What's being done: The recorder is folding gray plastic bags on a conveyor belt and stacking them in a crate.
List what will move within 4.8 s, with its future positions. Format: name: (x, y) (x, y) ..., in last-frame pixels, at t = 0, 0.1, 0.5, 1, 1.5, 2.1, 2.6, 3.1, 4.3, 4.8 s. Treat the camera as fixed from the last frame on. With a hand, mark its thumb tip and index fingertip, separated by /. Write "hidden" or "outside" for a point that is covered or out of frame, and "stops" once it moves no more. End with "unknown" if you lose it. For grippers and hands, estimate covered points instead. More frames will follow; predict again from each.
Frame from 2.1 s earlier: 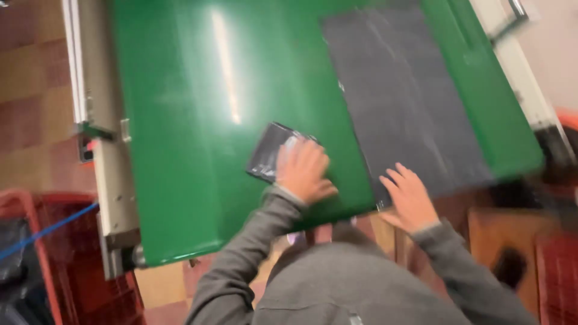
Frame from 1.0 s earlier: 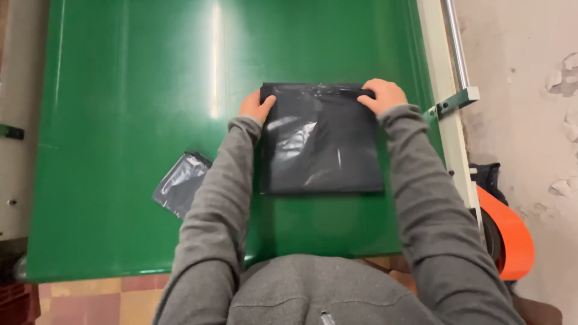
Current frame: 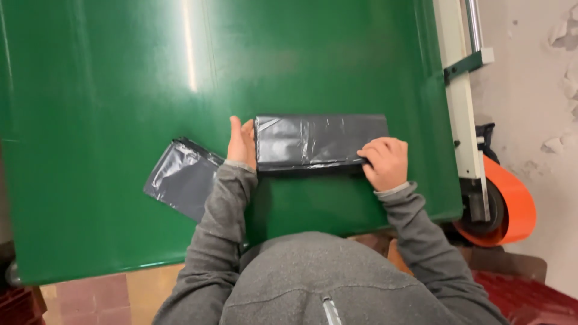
gray plastic bag: (183, 178) (183, 178) (183, 178) (183, 178) (183, 178) (198, 193) (211, 206) outside hidden hidden
gray plastic bag: (321, 142) (319, 151) (324, 154) (357, 161) (326, 175) (196, 176) (205, 211) outside outside outside
left hand: (234, 120)/(259, 118) (248, 130)/(252, 120) (285, 179)/(285, 174) (336, 135)/(329, 141) (302, 176)/(294, 168) (185, 157)/(169, 150) (213, 183)/(209, 169) outside outside outside
right hand: (366, 159)/(361, 152) (362, 171)/(357, 163) (326, 190)/(319, 170) (368, 176)/(363, 166) (333, 181)/(346, 163) (223, 179)/(239, 154) (216, 209)/(238, 177) outside/(372, 322) outside outside

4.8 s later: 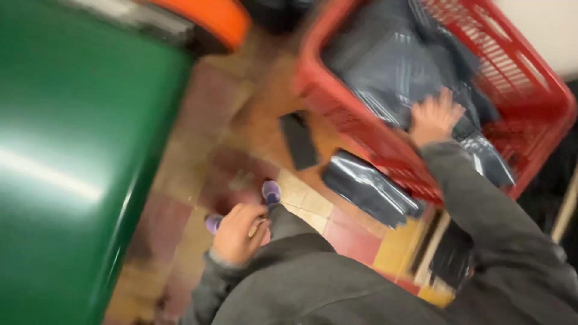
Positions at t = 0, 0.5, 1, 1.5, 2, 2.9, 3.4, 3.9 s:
left hand: (267, 225)/(264, 212) (118, 305)/(106, 300) outside outside outside outside outside outside/(2, 314)
right hand: (394, 131)/(414, 105) (338, 150)/(344, 132) outside outside outside outside outside (58, 288)/(60, 283)

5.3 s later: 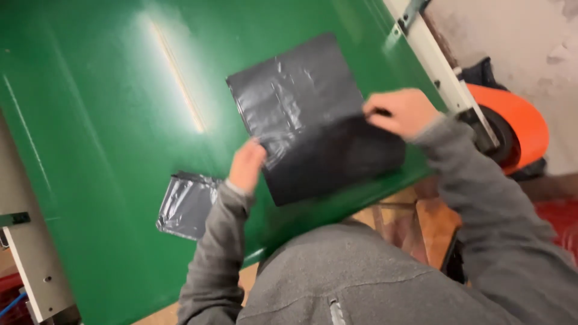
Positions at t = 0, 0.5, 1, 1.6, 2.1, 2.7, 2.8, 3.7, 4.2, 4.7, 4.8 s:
gray plastic bag: (190, 206) (190, 206) (190, 206) (190, 206) (190, 206) (190, 206) (190, 206) (187, 255) outside outside outside
gray plastic bag: (312, 122) (300, 114) (305, 128) (311, 136) (338, 144) (324, 158) (283, 176) (190, 252) outside outside outside
left hand: (262, 149)/(264, 155) (244, 105)/(236, 109) (222, 117)/(254, 108) (285, 181)/(284, 172) (308, 119)/(310, 145) (294, 175)/(290, 170) (251, 202)/(243, 199) (181, 238)/(170, 230) outside outside outside
right hand: (369, 120)/(368, 113) (302, 62)/(298, 45) (323, 97)/(318, 91) (345, 157)/(336, 146) (354, 166)/(350, 156) (337, 165)/(347, 145) (295, 178)/(299, 158) (197, 263)/(192, 228) outside outside outside

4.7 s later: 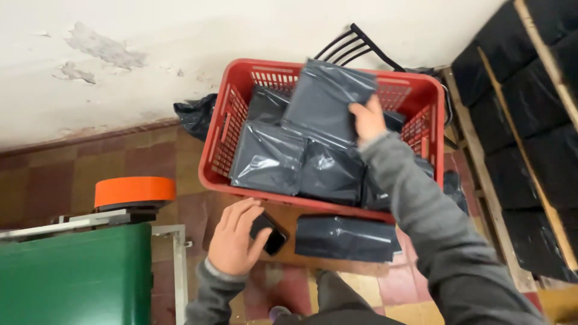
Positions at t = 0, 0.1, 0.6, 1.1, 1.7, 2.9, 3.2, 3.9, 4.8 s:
gray plastic bag: (327, 107) (297, 100) hidden hidden hidden hidden hidden hidden hidden
gray plastic bag: (329, 101) (298, 95) (276, 109) (274, 112) hidden hidden hidden hidden hidden
left hand: (267, 229)/(259, 206) (279, 205)/(274, 184) (297, 170)/(291, 138) (293, 179)/(293, 140) (267, 230)/(244, 195) outside outside outside outside
right hand: (352, 105)/(355, 88) (319, 98)/(318, 84) (293, 108)/(305, 94) (268, 138)/(250, 123) (266, 98)/(256, 95) outside outside outside outside

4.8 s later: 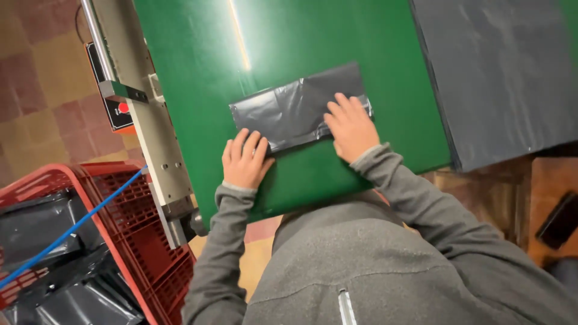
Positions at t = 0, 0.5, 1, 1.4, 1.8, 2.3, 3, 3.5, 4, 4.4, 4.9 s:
gray plastic bag: (301, 108) (326, 113) (337, 112) (316, 118) stops
gray plastic bag: (501, 77) (501, 77) (501, 77) (501, 46) (509, 55) (453, 67) (480, 78) (494, 81) (512, 96) (512, 86) (377, 100)
left hand: (269, 158)/(259, 134) (292, 101)/(291, 119) (370, 130)/(362, 106) (463, 156)/(482, 142) (454, 74)/(450, 74) (397, 23)/(381, 25) (385, 77)/(407, 71) (455, 122)/(466, 110) (506, 92)/(488, 103) (505, 70)/(494, 57) (361, 95)/(346, 88)
right hand: (337, 131)/(330, 115) (338, 145)/(336, 141) (424, 181)/(438, 148) (565, 139)/(562, 113) outside outside (539, 88)/(541, 80) (532, 105)/(531, 96) (487, 149)/(485, 135) (509, 114)/(510, 112) (394, 118)/(400, 93)

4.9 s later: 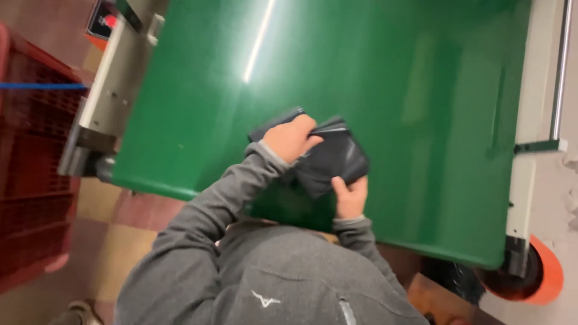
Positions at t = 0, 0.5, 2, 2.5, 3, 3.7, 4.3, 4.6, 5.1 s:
gray plastic bag: (274, 129) (298, 153) hidden hidden hidden hidden hidden hidden hidden
gray plastic bag: (331, 158) (303, 157) hidden hidden hidden hidden hidden hidden hidden
gray plastic bag: hidden hidden hidden outside outside outside (259, 103) (264, 103) (266, 93)
left hand: (321, 143)/(313, 131) (299, 135)/(291, 116) (363, 248)/(365, 235) (245, 205)/(244, 198) (198, 186)/(198, 179) (214, 161)/(214, 146) (249, 125)/(260, 108) (255, 126)/(251, 113) (260, 123)/(261, 119)
right hand: (337, 179)/(350, 162) (311, 169)/(334, 157) unknown

